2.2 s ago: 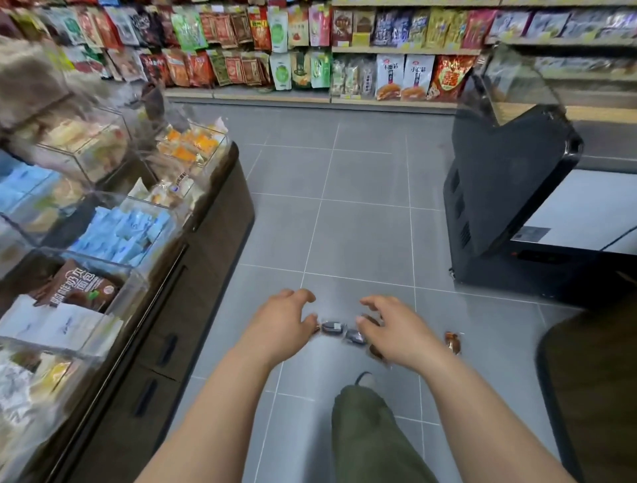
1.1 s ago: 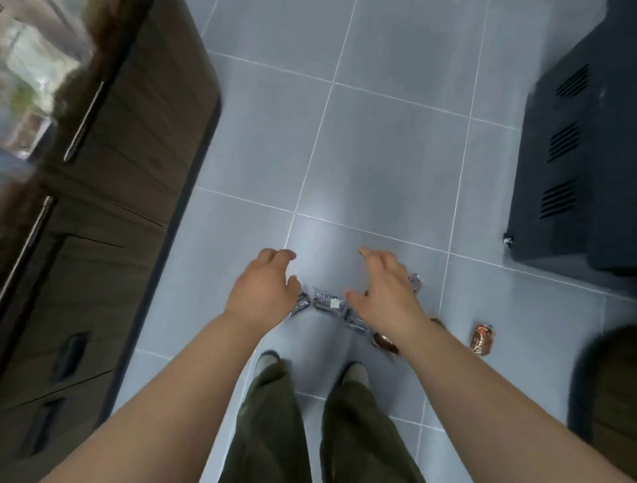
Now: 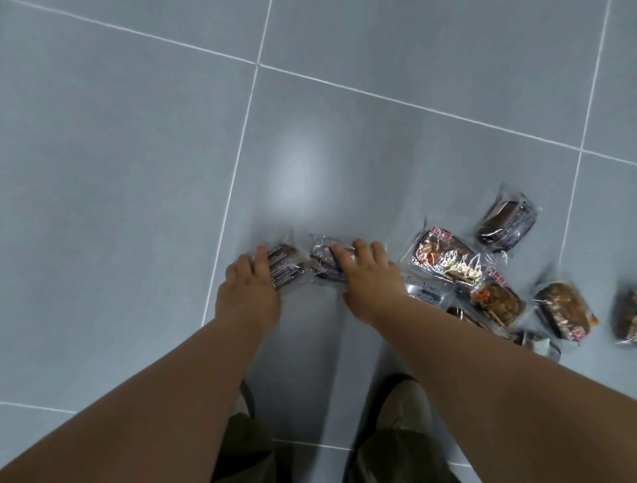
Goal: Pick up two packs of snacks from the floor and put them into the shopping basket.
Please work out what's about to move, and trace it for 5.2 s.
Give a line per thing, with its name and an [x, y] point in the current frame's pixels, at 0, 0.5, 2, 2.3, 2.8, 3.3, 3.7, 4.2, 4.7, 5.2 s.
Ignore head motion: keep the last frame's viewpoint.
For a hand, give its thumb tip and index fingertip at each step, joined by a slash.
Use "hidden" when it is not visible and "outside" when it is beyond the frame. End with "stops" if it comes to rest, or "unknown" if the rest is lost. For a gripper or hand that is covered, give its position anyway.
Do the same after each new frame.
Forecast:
dark brown cake in clear wrapper: [283, 265] [266, 216] hidden hidden hidden hidden hidden hidden hidden hidden
dark brown cake in clear wrapper with orange mark: [329, 258] [378, 193] hidden hidden hidden hidden hidden hidden hidden hidden
left hand: [278, 286]/[258, 240] [280, 241]/[209, 193] unknown
right hand: [350, 286]/[335, 238] [384, 226]/[412, 175] unknown

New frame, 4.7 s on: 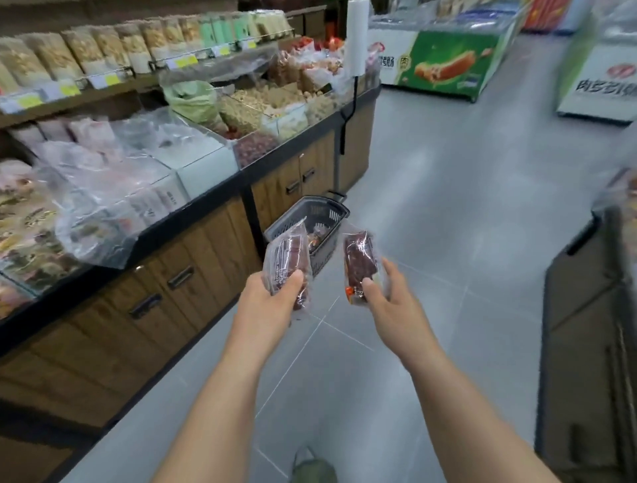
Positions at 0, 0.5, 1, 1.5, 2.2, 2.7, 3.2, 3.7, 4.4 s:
dark brown cake in clear wrapper: [290, 261] [316, 158] [355, 120] [343, 105] [302, 87] [300, 85] [296, 108] [296, 166] [310, 220]
dark brown cake in clear wrapper with orange mark: [360, 263] [371, 179] [386, 130] [363, 109] [316, 88] [308, 82] [304, 103] [303, 166] [319, 220]
left hand: [297, 266]/[284, 273] [320, 170]/[310, 178] [354, 133]/[345, 141] [341, 119]/[331, 128] [300, 102]/[293, 111] [296, 101]/[287, 111] [294, 123]/[286, 133] [301, 177]/[295, 183] [315, 224]/[312, 234]
right hand: [366, 277]/[377, 250] [372, 187]/[386, 175] [390, 138]/[393, 131] [366, 123]/[363, 120] [317, 101]/[314, 100] [308, 98]/[302, 97] [306, 115]/[300, 116] [308, 171]/[305, 172] [321, 225]/[321, 223]

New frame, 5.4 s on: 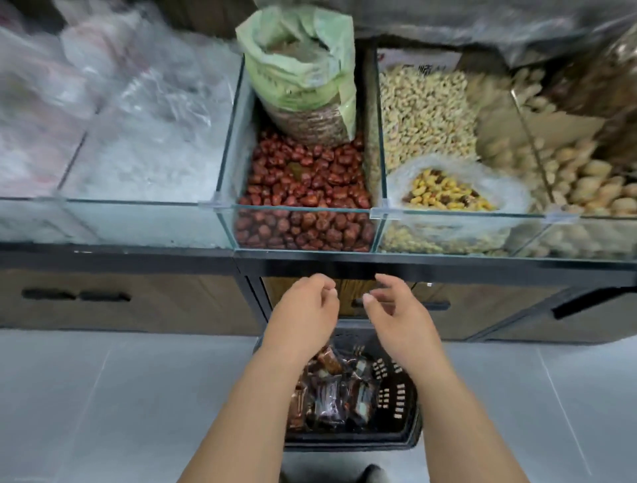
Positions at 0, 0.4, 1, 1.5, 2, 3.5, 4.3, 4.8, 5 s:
left hand: [333, 284]/[336, 280] [330, 229]/[335, 229] [126, 272]/[140, 265] outside unknown
right hand: [364, 291]/[372, 268] [374, 238]/[366, 224] [209, 257]/[212, 227] outside unknown

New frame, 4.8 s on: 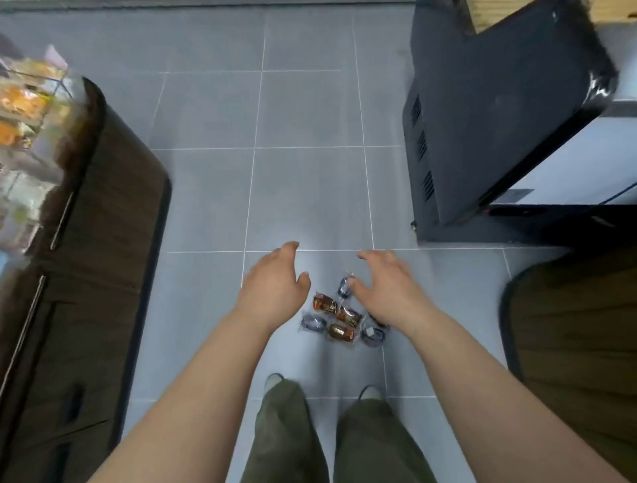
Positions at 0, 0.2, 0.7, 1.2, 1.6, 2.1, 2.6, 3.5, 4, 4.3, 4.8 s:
dark cake in clear wrapper with white print: [314, 323] [314, 323] [314, 323] [314, 323] [319, 325] [309, 315] [313, 254] [371, 123] [518, 98] hidden hidden
brown walnut cake in clear wrapper with gold print: [341, 333] [341, 333] [341, 333] [341, 333] [336, 337] [345, 320] [365, 260] [532, 163] outside hidden hidden
left hand: [304, 270]/[292, 239] [309, 268]/[305, 249] [306, 311]/[301, 297] [309, 328]/[310, 310] [310, 332]/[316, 311] [314, 322]/[300, 315] [325, 259]/[299, 251] [402, 120]/[345, 144] [575, 111]/[465, 133] unknown
right hand: [349, 276]/[358, 248] [343, 283]/[351, 257] [349, 322]/[358, 304] [341, 332]/[344, 317] [338, 347]/[341, 325] [339, 328]/[353, 314] [352, 271]/[367, 257] [512, 177]/[532, 154] outside unknown

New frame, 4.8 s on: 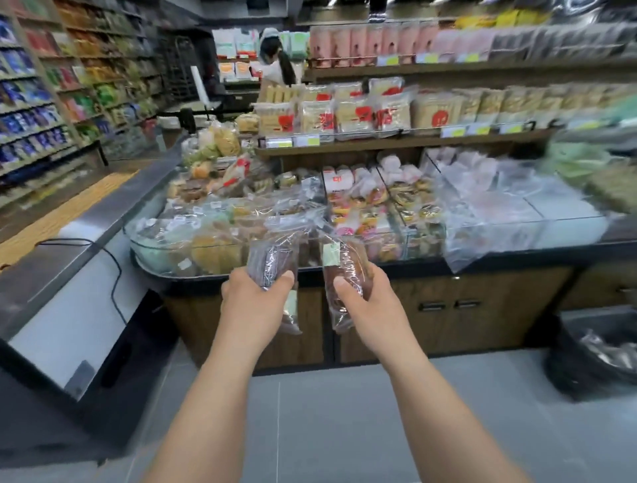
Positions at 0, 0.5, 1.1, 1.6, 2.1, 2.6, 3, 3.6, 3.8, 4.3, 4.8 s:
dark cake in clear wrapper with white print: [275, 267] [523, 248] outside outside outside outside outside outside outside [624, 338] [624, 344]
brown walnut cake in clear wrapper with gold print: [346, 271] [628, 264] outside outside outside outside outside outside outside outside outside
left hand: [292, 265]/[264, 271] [538, 247]/[490, 249] outside outside outside outside outside outside outside [631, 342]/[608, 345] [630, 346]/[605, 350]
right hand: [338, 273]/[352, 257] [605, 263]/[614, 253] outside outside outside outside outside outside outside outside outside

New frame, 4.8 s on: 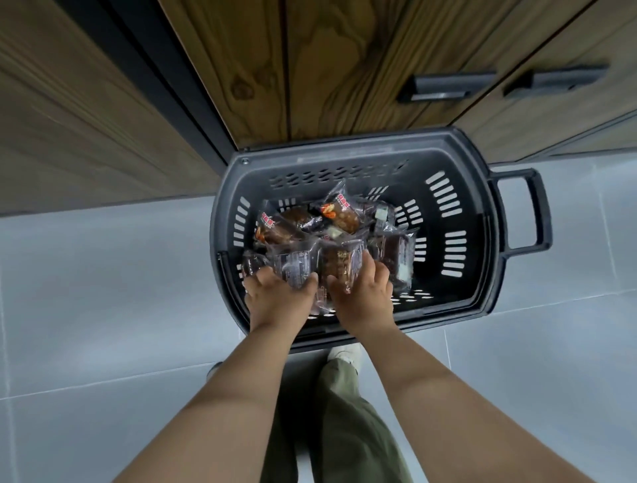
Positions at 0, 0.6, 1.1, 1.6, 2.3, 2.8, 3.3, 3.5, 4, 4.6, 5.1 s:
dark cake in clear wrapper with white print: [297, 267] [293, 307] [293, 307] [293, 307] hidden hidden hidden hidden hidden hidden hidden
brown walnut cake in clear wrapper with gold print: [340, 264] [342, 307] [342, 307] [342, 307] hidden hidden hidden hidden hidden hidden hidden

